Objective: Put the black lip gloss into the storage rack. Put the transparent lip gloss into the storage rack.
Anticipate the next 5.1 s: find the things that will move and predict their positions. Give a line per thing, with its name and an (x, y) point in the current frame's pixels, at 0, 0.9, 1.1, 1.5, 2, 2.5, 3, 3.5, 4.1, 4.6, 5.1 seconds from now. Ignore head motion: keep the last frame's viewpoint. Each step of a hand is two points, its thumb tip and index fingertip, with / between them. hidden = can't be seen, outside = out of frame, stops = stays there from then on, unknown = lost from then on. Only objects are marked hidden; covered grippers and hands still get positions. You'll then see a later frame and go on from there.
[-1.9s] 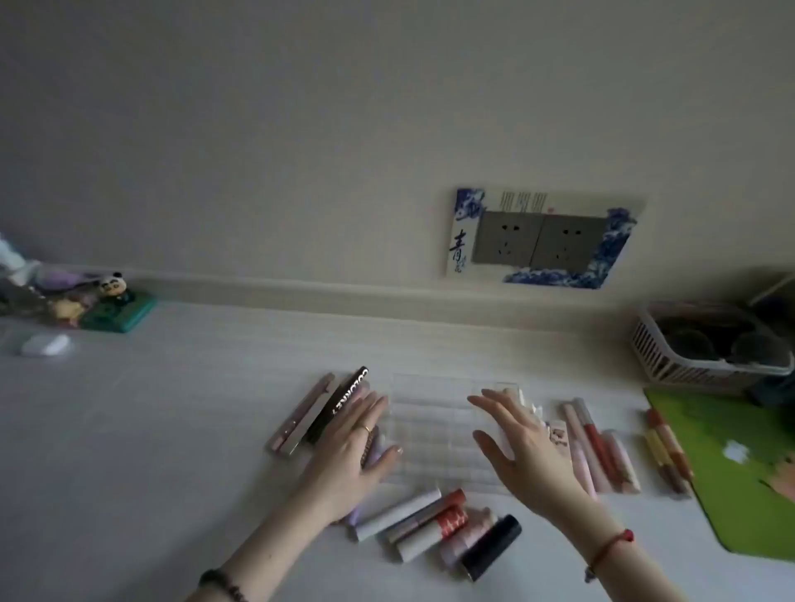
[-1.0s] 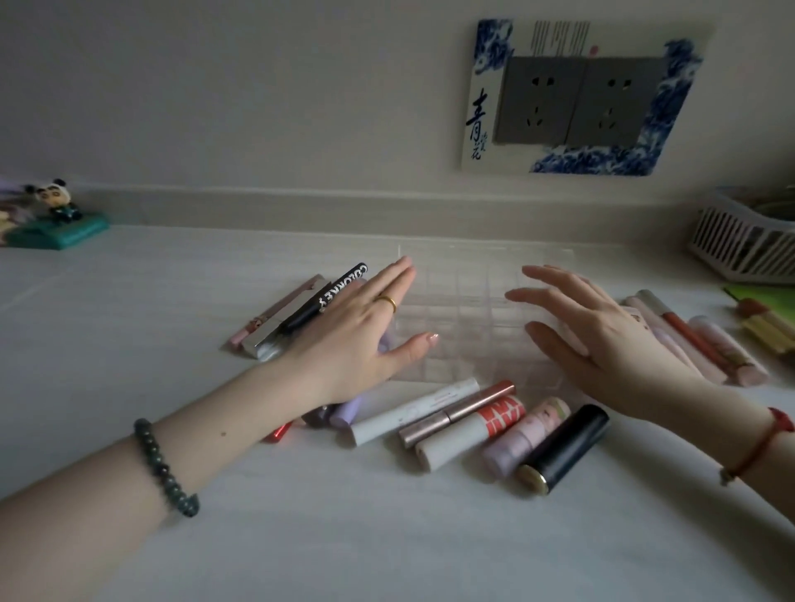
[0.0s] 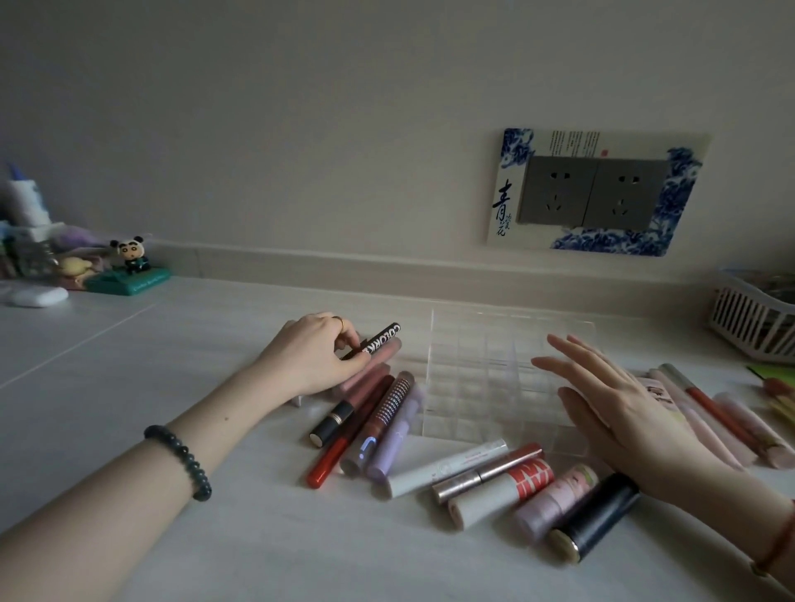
black lip gloss with white lettering: (369, 346) (372, 236) (424, 232) (452, 259) (448, 281) (447, 293) stops
transparent lip gloss with silver cap: (331, 358) (331, 358) (331, 358) (331, 358) (331, 358) (331, 358) (331, 358) (331, 358) (331, 358) (293, 357) (422, 258)
left hand: (371, 348)/(362, 342) (383, 228)/(371, 194) (434, 217)/(418, 190) (470, 239)/(460, 224) (465, 265)/(458, 247) (463, 280)/(455, 261) (461, 289)/(457, 267) (376, 261)/(375, 237) (293, 350)/(310, 344) (296, 352)/(301, 367) (415, 287)/(419, 269)
right hand: (561, 390)/(528, 359) (512, 270)/(505, 220) (455, 243)/(453, 198) (458, 271)/(455, 254) (448, 293)/(446, 275) (445, 302)/(447, 284) (446, 308)/(453, 281) (453, 241)/(457, 212) (307, 383)/(293, 368) (301, 356)/(288, 341) (425, 222)/(429, 214)

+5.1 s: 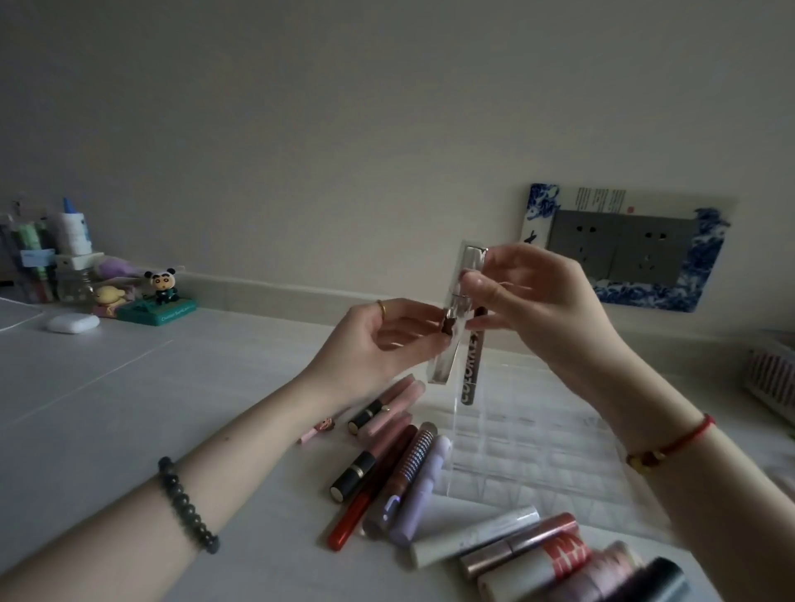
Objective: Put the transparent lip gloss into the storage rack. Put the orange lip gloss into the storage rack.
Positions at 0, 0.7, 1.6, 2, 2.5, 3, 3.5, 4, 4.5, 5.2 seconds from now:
transparent lip gloss with silver cap: (456, 313) (527, 324) (508, 354) stops
orange lip gloss: (639, 466) (639, 466) (639, 466) (639, 466) (639, 466) (639, 466) (637, 459) (695, 387) (609, 309) (543, 346)
left hand: (450, 342)/(453, 324) (504, 338)/(514, 322) (489, 365)/(498, 350) (486, 346)/(489, 349) (455, 362)/(461, 347) (463, 375)/(472, 368) stops
right hand: (462, 280)/(467, 271) (516, 303)/(515, 285) (501, 344)/(506, 323) (516, 342)/(518, 304) (670, 366)/(660, 339) (604, 399)/(609, 409) (596, 398)/(613, 411) (688, 320)/(683, 312) (620, 236)/(619, 211) (550, 287)/(543, 272)

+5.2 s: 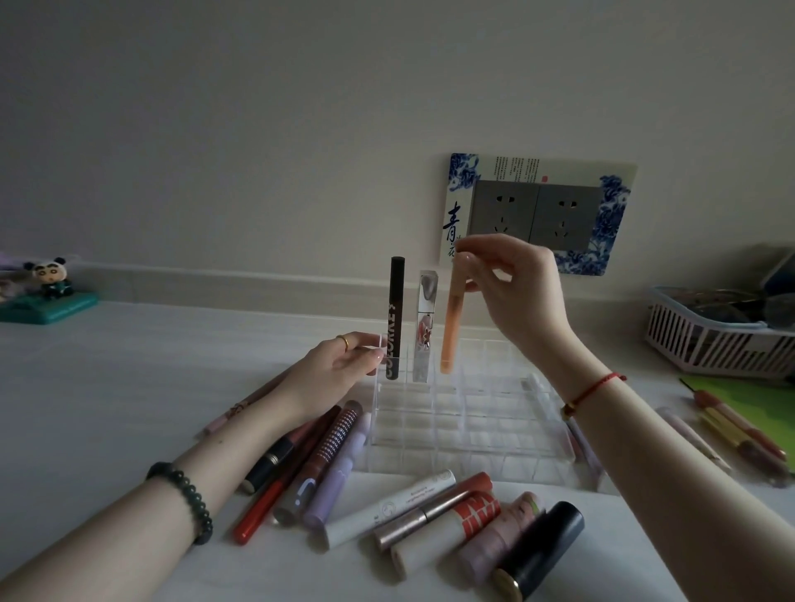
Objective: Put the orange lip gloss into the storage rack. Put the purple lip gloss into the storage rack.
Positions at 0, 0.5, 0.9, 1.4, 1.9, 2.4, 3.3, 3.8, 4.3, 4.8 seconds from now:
pale purple lip gloss with sculpted cap: (584, 447) (584, 447) (584, 447) (584, 447) (584, 447) (584, 447) (614, 366) (555, 323) (510, 327) (532, 279)
left hand: (381, 350)/(392, 342) (380, 351)/(390, 343) (381, 349)/(389, 343) (380, 350)/(391, 343) (378, 352)/(394, 345) (380, 351)/(396, 346) (376, 340)/(390, 330) (517, 338)/(501, 311) (511, 373)/(503, 358) (473, 332)/(474, 299)
right hand: (462, 254)/(456, 240) (446, 291)/(447, 254) (448, 310)/(450, 254) (588, 238)/(585, 200) (578, 354)/(575, 345) (543, 380)/(561, 389) (601, 298)/(605, 309) (529, 218)/(537, 241) (527, 257)/(494, 265) (522, 266)/(515, 252)

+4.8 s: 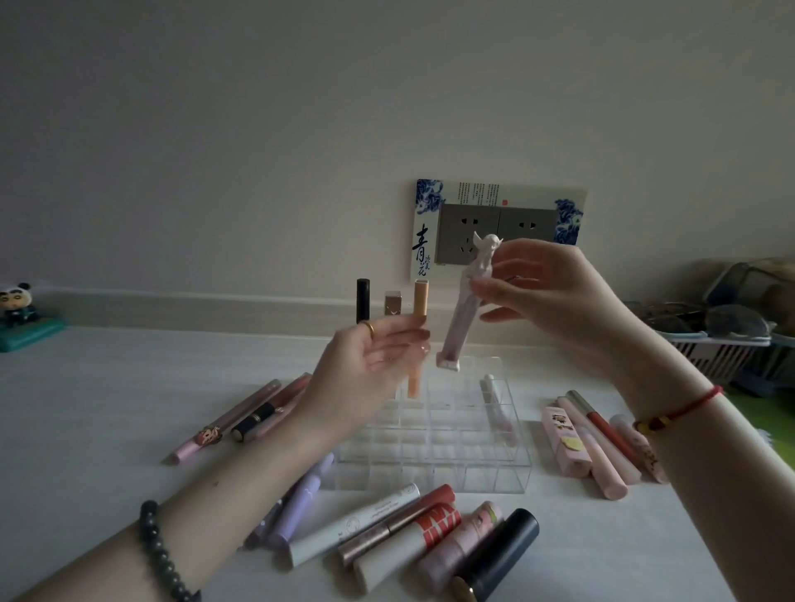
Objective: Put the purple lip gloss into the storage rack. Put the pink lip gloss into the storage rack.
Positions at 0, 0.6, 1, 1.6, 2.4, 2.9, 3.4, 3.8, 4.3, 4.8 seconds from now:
pale purple lip gloss with sculpted cap: (467, 302) (446, 318) (441, 345) stops
pink lip gloss with charm: (226, 421) (226, 421) (226, 421) (226, 421) (226, 421) (211, 411) (197, 357) (378, 345) (495, 288) (468, 336)
left hand: (432, 350)/(432, 318) (333, 287)/(359, 289) (303, 282)/(328, 283) (240, 230)/(265, 228) (210, 417)/(219, 385) (192, 420)/(195, 403) (198, 300)/(195, 267) (374, 288)/(384, 255) (364, 287)/(374, 271) (337, 358)/(342, 339)
right hand: (471, 287)/(467, 274) (447, 300)/(444, 284) (438, 327)/(440, 312) (463, 304)/(469, 272) (296, 429)/(275, 410) (257, 432)/(239, 416) (315, 381)/(299, 354) (371, 363)/(364, 345) (486, 302)/(488, 291) (461, 346)/(458, 332)

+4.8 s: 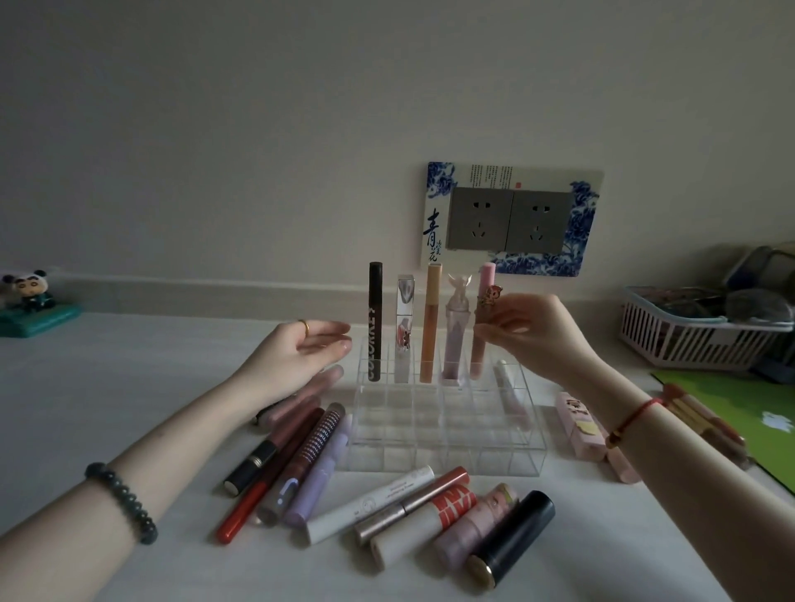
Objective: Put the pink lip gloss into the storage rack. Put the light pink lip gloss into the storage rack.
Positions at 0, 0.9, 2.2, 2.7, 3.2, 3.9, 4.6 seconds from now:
light pink lip gloss: (616, 424) (616, 424) (616, 424) (616, 424) (624, 433) (600, 324) (367, 329)
left hand: (350, 342)/(354, 324) (360, 362)/(364, 339) (359, 362)/(363, 341) (356, 367)/(365, 345) (357, 367)/(364, 342) (353, 348)/(357, 332) (372, 336)/(375, 322)
right hand: (475, 330)/(471, 316) (476, 333)/(470, 318) (578, 286)/(575, 253) (578, 361)/(572, 342) (577, 388)/(596, 395) (595, 292)/(586, 299) (382, 309)/(379, 304)

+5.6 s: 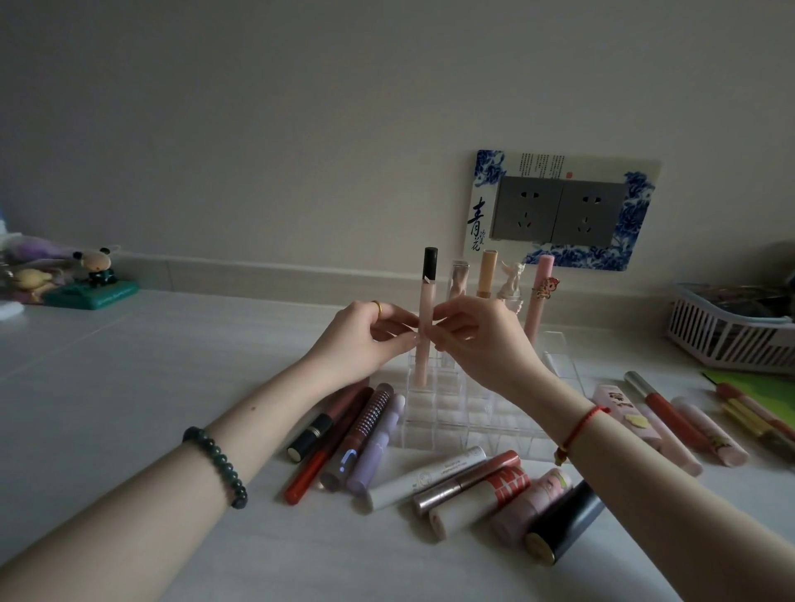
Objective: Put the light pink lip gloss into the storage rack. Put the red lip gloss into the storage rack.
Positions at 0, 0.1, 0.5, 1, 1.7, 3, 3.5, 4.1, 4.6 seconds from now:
red lip gloss: (328, 447) (328, 447) (328, 447) (328, 447) (316, 474) (592, 251) (563, 300) (555, 315) (557, 316)
left hand: (423, 334)/(428, 324) (423, 335)/(428, 324) (417, 327)/(420, 317) (339, 339)/(349, 329) (329, 360)/(339, 349) (563, 305)/(572, 284) (528, 312)/(547, 300) (525, 314)/(543, 303) (521, 314)/(533, 300)
right hand: (426, 327)/(426, 314) (425, 329)/(425, 316) (438, 316)/(441, 302) (343, 409)/(323, 388) (314, 480)/(301, 483) (600, 240)/(604, 206) (566, 287)/(568, 258) (556, 309)/(554, 285) (557, 318)/(555, 292)

